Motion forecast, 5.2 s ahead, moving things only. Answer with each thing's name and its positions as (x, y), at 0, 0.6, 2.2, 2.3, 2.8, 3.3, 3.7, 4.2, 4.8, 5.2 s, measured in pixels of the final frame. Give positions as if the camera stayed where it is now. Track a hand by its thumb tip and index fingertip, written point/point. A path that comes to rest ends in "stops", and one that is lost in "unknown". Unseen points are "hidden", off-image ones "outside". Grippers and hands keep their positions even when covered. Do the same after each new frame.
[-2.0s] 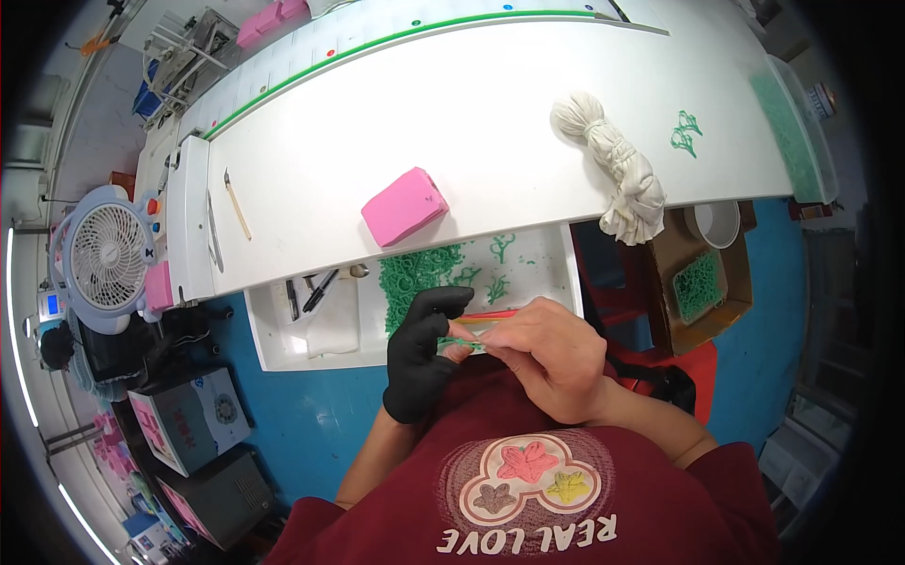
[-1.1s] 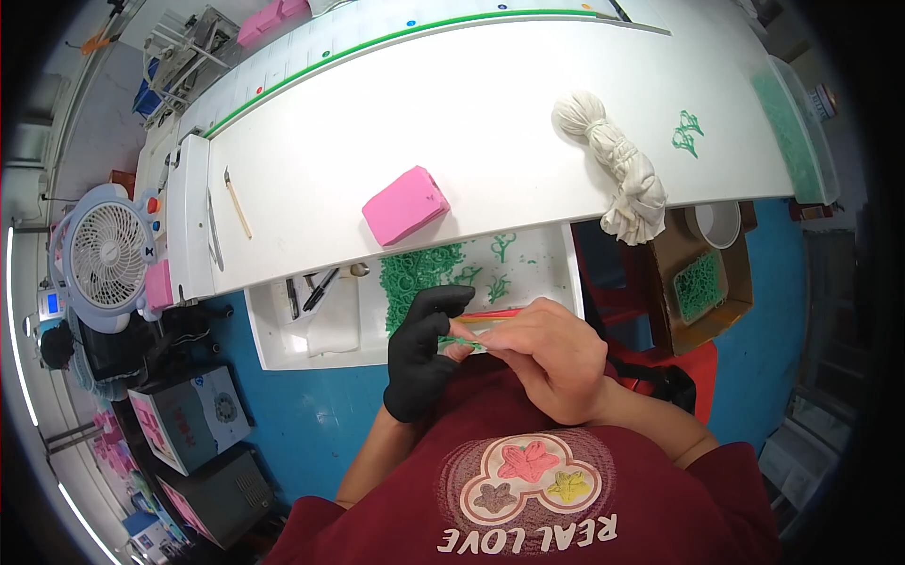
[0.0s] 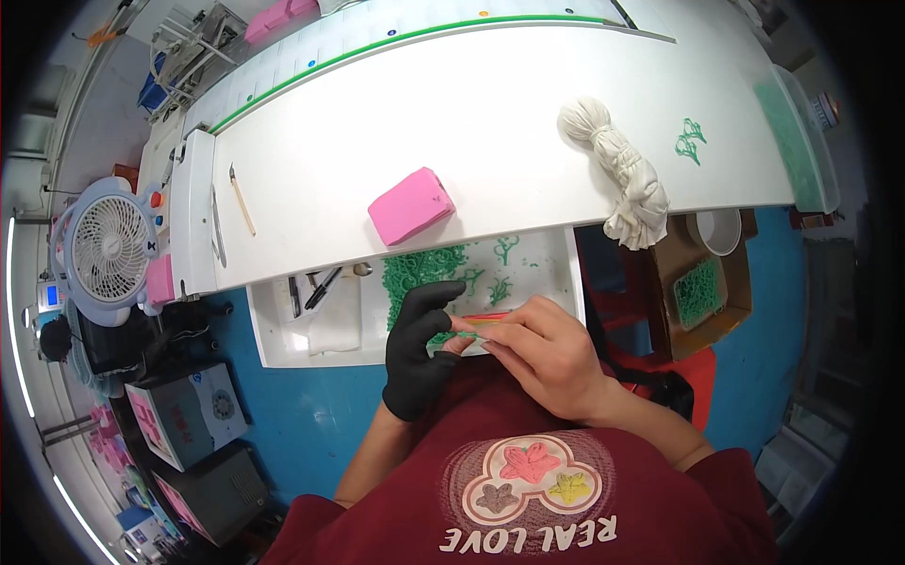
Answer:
right hand: (496, 347)/(493, 334) (499, 340)/(500, 333) (499, 332)/(512, 328) (499, 332)/(512, 330) unknown

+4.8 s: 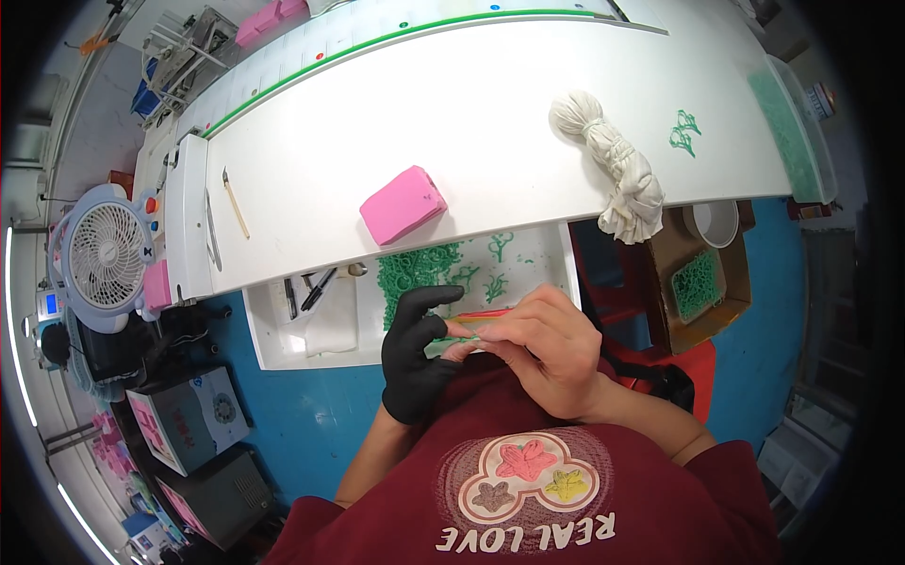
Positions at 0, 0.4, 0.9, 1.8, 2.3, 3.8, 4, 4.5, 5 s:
small green wax ring pattern: (462, 340) (462, 340) (464, 341) (474, 329) (475, 327) (474, 320) (475, 320) (496, 314) (623, 230)
thin metal needle: hidden hidden hidden hidden hidden (496, 338) (499, 338) (509, 342) (631, 272)
left hand: (479, 347)/(466, 333) (479, 347)/(466, 332) (480, 349)/(463, 333) (467, 343)/(460, 327) (468, 345)/(457, 329) (463, 332)/(457, 313) (462, 332)/(454, 316) (482, 327)/(474, 308) (494, 316)/(483, 296)
right hand: (487, 343)/(488, 328) (485, 343)/(484, 328) (486, 345)/(481, 330) (501, 325)/(500, 317) (502, 323)/(502, 317) (495, 317)/(490, 323) (497, 315)/(489, 324) (507, 309)/(498, 325) (642, 234)/(623, 245)

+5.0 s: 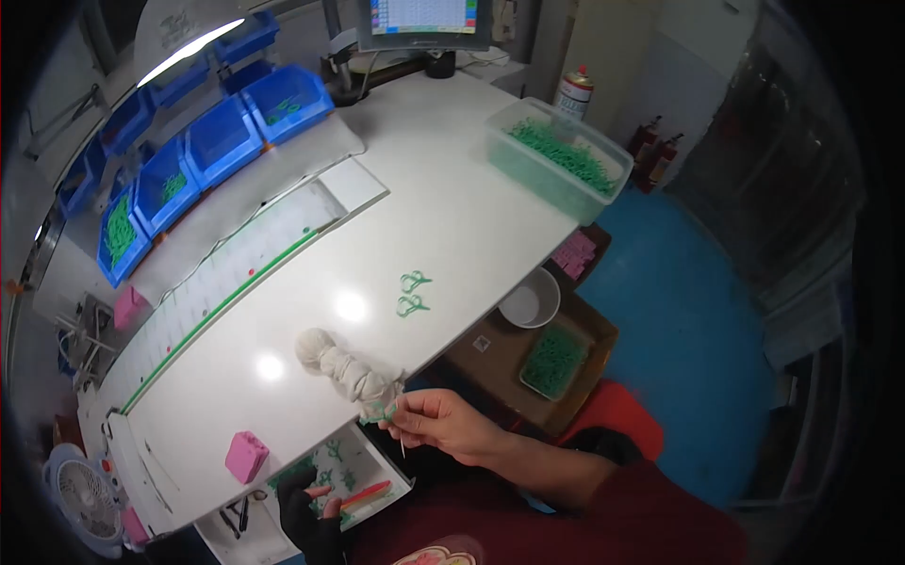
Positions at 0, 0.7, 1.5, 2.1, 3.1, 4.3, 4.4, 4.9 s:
small green wax ring pattern: (379, 415) (432, 312) (360, 481) (360, 479) (350, 491) (362, 485) (361, 484) hidden
thin metal needle: (402, 441) (452, 349) (377, 496) hidden hidden (354, 475) (371, 484) (422, 295)
left hand: (340, 500)/(325, 491) (349, 489)/(337, 480) (359, 492)/(345, 481) (360, 489)/(346, 479) (365, 494)/(352, 487) (364, 495)/(351, 489) (362, 494)/(349, 489) (348, 500)/(327, 485)
right hand: (396, 410)/(387, 424) (456, 306)/(448, 323) (369, 477)/(370, 484) unknown

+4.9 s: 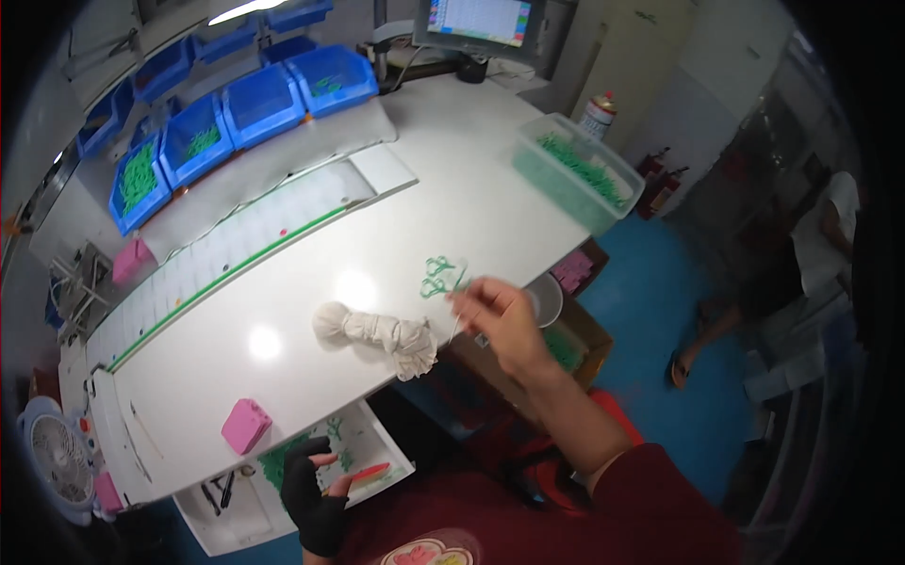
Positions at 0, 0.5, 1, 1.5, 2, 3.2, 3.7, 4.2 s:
pink silicone mold: (254, 419) (259, 418) (264, 416) (272, 450) (278, 453) (290, 456) stops
thin metal needle: (460, 280) (451, 297) (368, 331) (302, 358) stops
left hand: (351, 480)/(332, 463) (315, 471)/(302, 463) (280, 432)/(245, 400) (273, 449)/(247, 427) (270, 432)/(279, 434) (294, 447)/(280, 431) (282, 443)/(276, 425) (285, 443)/(269, 425)
right hand: (463, 300)/(461, 304) (452, 270)/(441, 268) (319, 377)/(300, 368) (278, 434)/(284, 440) (295, 433)/(305, 441) (300, 445)/(306, 446) (300, 440)/(307, 443) (306, 434)/(310, 444)

